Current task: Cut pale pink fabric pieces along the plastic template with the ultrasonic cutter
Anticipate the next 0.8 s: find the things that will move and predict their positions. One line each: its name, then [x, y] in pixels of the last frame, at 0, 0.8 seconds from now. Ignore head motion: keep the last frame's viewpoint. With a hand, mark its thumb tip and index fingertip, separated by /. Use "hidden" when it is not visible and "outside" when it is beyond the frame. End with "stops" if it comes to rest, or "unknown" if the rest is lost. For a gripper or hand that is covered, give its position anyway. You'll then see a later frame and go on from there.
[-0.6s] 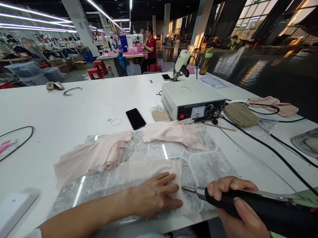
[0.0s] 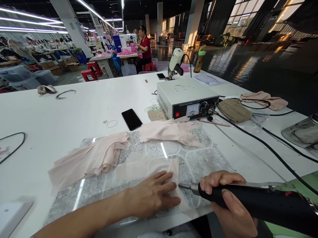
black handheld ultrasonic cutter: [251, 200] [264, 223]
right hand: [225, 186]/[225, 186] [252, 209]/[245, 209]

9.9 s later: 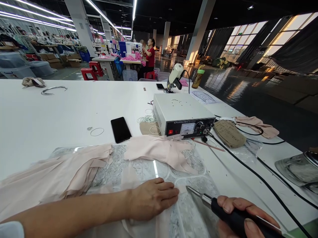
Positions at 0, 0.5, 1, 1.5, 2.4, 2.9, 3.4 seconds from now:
black handheld ultrasonic cutter: hidden [231, 213] [227, 213] [228, 211] [232, 223] [245, 227] hidden
sheer pale pink fabric piece: [139, 202] [140, 202] [139, 203] [139, 203] [138, 206] [134, 216] [140, 197]
left hand: [171, 204]/[177, 200] [172, 204]/[178, 200] [172, 204]/[178, 200] [173, 203]/[179, 199] [172, 207]/[176, 203] [164, 223]/[166, 222] [163, 211]/[157, 215]

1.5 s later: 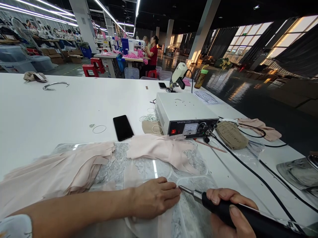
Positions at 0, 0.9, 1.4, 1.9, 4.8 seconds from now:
black handheld ultrasonic cutter: [232, 212] [237, 224] [250, 229] hidden hidden
sheer pale pink fabric piece: [142, 201] [141, 204] [138, 213] [143, 195] [146, 209]
left hand: [176, 202]/[181, 199] [175, 206]/[178, 202] [167, 222]/[169, 220] [166, 209]/[160, 214] outside/[185, 224]
right hand: [233, 204]/[234, 205] [241, 214]/[241, 219] [245, 217]/[247, 215] unknown

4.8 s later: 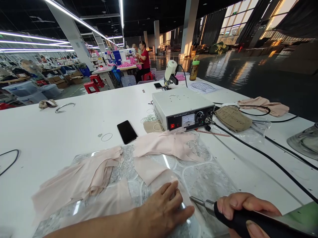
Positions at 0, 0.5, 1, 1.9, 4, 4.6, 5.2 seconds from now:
black handheld ultrasonic cutter: hidden hidden [231, 207] [224, 199] hidden outside outside
sheer pale pink fabric piece: [157, 198] [156, 198] [156, 198] [155, 197] [171, 199] [173, 207] [176, 209]
left hand: [183, 223]/[193, 207] [183, 222]/[192, 207] [182, 219]/[191, 207] [184, 215]/[191, 206] [175, 193]/[175, 192] [194, 207]/[199, 203] [194, 205]/[202, 201]

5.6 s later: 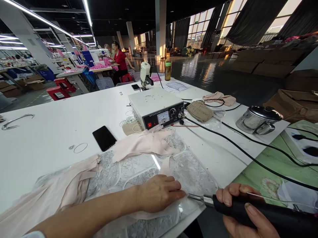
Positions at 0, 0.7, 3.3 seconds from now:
black handheld ultrasonic cutter: [251, 212] [245, 210] [235, 208]
right hand: [247, 201]/[244, 196] [247, 199]/[244, 198] [241, 203]/[237, 203]

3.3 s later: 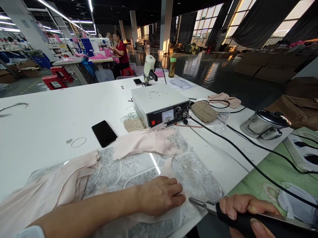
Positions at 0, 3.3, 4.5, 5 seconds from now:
left hand: [178, 200]/[181, 199] [170, 199]/[174, 194] [169, 206]/[172, 196] [168, 215]/[170, 207]

